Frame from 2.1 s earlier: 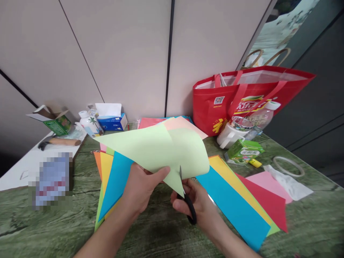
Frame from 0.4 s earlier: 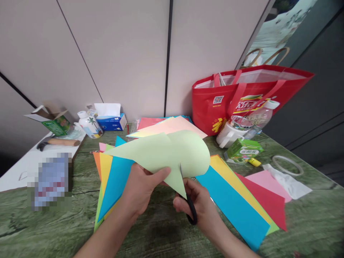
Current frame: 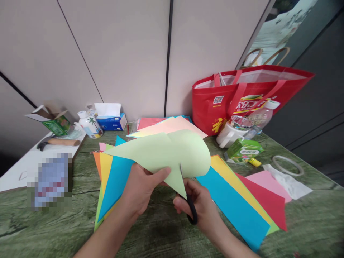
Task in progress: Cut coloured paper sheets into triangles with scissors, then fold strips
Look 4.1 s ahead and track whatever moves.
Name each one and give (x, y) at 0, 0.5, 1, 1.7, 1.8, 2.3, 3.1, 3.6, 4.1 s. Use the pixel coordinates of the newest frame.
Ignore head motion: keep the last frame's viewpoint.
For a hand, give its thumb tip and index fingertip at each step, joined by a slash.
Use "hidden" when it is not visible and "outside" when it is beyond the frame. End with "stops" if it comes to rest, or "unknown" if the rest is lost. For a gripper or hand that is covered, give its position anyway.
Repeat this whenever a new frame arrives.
black-handled scissors: (189, 201) (189, 200) (188, 200) (191, 202) (191, 202) (192, 202) (192, 202) (194, 204) (196, 203)
light green folded paper triangle: (156, 154) (156, 152) (155, 146) (157, 151) (157, 151) (157, 150) (158, 150) (153, 149) (155, 147)
light green paper strip: (195, 153) (194, 152) (190, 145) (197, 150) (197, 149) (197, 148) (198, 148) (197, 152) (201, 150)
left hand: (173, 168)/(165, 156) (173, 168)/(166, 156) (167, 162)/(158, 149) (173, 167)/(164, 154) (173, 167)/(163, 154) (173, 168)/(163, 154) (173, 169)/(164, 155) (169, 164)/(154, 146) (172, 166)/(157, 147)
right hand: (171, 201)/(178, 195) (171, 198)/(178, 196) (170, 205)/(175, 192) (169, 200)/(172, 183) (168, 204)/(174, 186) (167, 208)/(175, 188) (175, 191)/(175, 190) (171, 197)/(175, 189) (170, 199)/(177, 183)

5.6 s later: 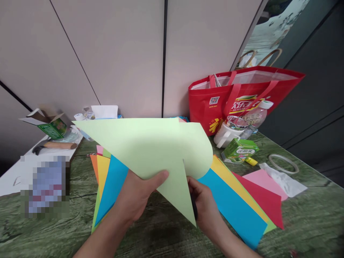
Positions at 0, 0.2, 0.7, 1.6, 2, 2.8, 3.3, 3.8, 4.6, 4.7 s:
black-handled scissors: (193, 205) (192, 204) (194, 202) (196, 201) (195, 201) (196, 202) (198, 199) stops
light green folded paper triangle: (152, 150) (154, 154) (151, 154) (152, 154) (152, 154) (153, 155) (160, 160) (160, 160) (165, 161) (162, 158)
light green paper strip: (197, 150) (198, 151) (199, 150) (201, 148) (202, 149) (200, 149) (207, 151) (206, 150) (209, 148) (209, 151)
left hand: (167, 169)/(156, 151) (163, 163)/(152, 145) (165, 167)/(152, 146) (167, 167)/(151, 149) (166, 168)/(152, 150) (167, 168)/(154, 151) (171, 172)/(160, 154) (171, 171)/(161, 154) (168, 167)/(163, 157) (165, 164)/(161, 156)
right hand: (169, 201)/(173, 186) (168, 202)/(172, 186) (169, 200)/(175, 181) (173, 195)/(176, 178) (173, 193)/(174, 180) (173, 193)/(175, 181) (177, 187)/(179, 175) (178, 187)/(178, 175) (177, 188)/(181, 179) (177, 186)/(178, 177)

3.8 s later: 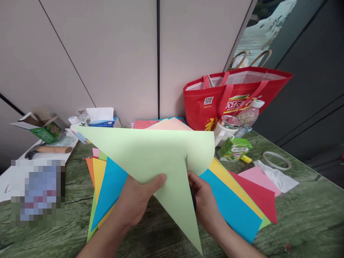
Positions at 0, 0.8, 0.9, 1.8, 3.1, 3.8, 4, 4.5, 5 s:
black-handled scissors: (193, 199) (195, 197) (193, 198) (196, 196) (197, 195) (198, 189) stops
light green folded paper triangle: (156, 161) (160, 162) (157, 160) (159, 165) (160, 166) (166, 168) stops
light green paper strip: (200, 150) (202, 148) (202, 151) (207, 153) (203, 153) (211, 153) stops
left hand: (166, 172)/(157, 155) (162, 169)/(159, 158) (159, 165)/(156, 157) (164, 171)/(155, 159) (164, 171)/(158, 160) (167, 174)/(160, 159) (167, 174)/(161, 159) (167, 174)/(161, 160) (167, 175)/(161, 163)
right hand: (173, 188)/(174, 176) (172, 189)/(176, 180) (173, 187)/(174, 178) (177, 184)/(180, 175) (179, 180)/(178, 175) (181, 177)/(183, 169) (181, 177)/(184, 170) (181, 179)/(183, 170) (180, 180)/(184, 172)

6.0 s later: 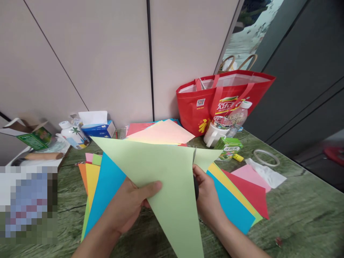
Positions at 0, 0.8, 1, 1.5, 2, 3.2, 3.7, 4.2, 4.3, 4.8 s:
black-handled scissors: (196, 187) (195, 185) (195, 186) (197, 175) (211, 186) (213, 175) (194, 185) (201, 178) (197, 181) (199, 182)
light green folded paper triangle: (164, 176) (162, 176) (162, 176) (144, 165) (108, 182) (99, 180) stops
light green paper strip: (206, 157) (205, 157) (204, 158) (234, 212) stops
peach folded paper sheet: (167, 133) (167, 133) (167, 133) (167, 133) (167, 133) (162, 130) (161, 151) (155, 253) (155, 244) (149, 221)
left hand: (164, 183)/(160, 173) (162, 182)/(157, 170) (163, 181)/(158, 170) (145, 169)/(141, 157) (111, 176)/(98, 165) (157, 146)/(157, 140) unknown
right hand: (176, 180)/(180, 168) (175, 179)/(179, 169) (176, 179)/(179, 171) (183, 171)/(187, 170) (203, 187)/(201, 177) (209, 174)/(208, 168) (183, 187)/(186, 179) (199, 169)/(189, 178) (188, 179)/(182, 181) (185, 183)/(188, 175)

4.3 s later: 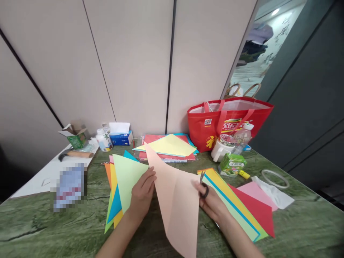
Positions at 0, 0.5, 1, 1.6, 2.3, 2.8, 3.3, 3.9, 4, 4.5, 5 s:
black-handled scissors: (203, 186) (205, 187) (209, 183) (203, 188) (203, 189) (177, 200) (191, 194) (192, 195) (192, 195) (180, 205) (173, 210)
peach folded paper sheet: (176, 199) (172, 189) (174, 183) (162, 169) (148, 156) (146, 144) (152, 149) (156, 156) (155, 155) (137, 140) (143, 145)
left hand: (152, 180)/(159, 179) (146, 175)/(153, 174) (168, 188)/(169, 197) (170, 192)/(166, 186) (163, 181)/(163, 187) (165, 170)/(165, 177) (174, 178)/(171, 176) (177, 186)/(174, 189) (176, 185)/(173, 189) (159, 168)/(156, 167) (162, 174)/(160, 171)
right hand: (196, 182)/(191, 185) (193, 185)/(196, 180) (198, 181)/(201, 178) (190, 188)/(194, 182) (190, 189)/(193, 183) (168, 212)/(169, 200) (178, 191)/(187, 187) (177, 187)/(187, 181) (178, 188)/(188, 180) (168, 208)/(172, 199) (163, 227)/(162, 208)

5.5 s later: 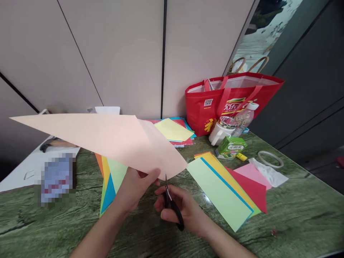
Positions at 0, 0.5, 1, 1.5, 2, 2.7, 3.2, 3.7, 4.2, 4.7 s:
peach folded paper sheet: (123, 142) (149, 153) (151, 150) (152, 151) (153, 150) (153, 150) (155, 149) stops
left hand: (162, 169)/(159, 168) (162, 169)/(160, 167) (164, 170)/(162, 170) (164, 170)/(161, 168) (164, 171)/(161, 170) (164, 171)/(162, 171) (166, 172)/(165, 174) stops
right hand: (161, 216)/(158, 196) (160, 215)/(158, 195) (162, 217)/(160, 197) (162, 215)/(160, 198) (161, 216)/(160, 197) (159, 211)/(162, 200) (160, 212)/(162, 196) (161, 213)/(162, 196) (160, 207)/(163, 199) (161, 212)/(163, 196)

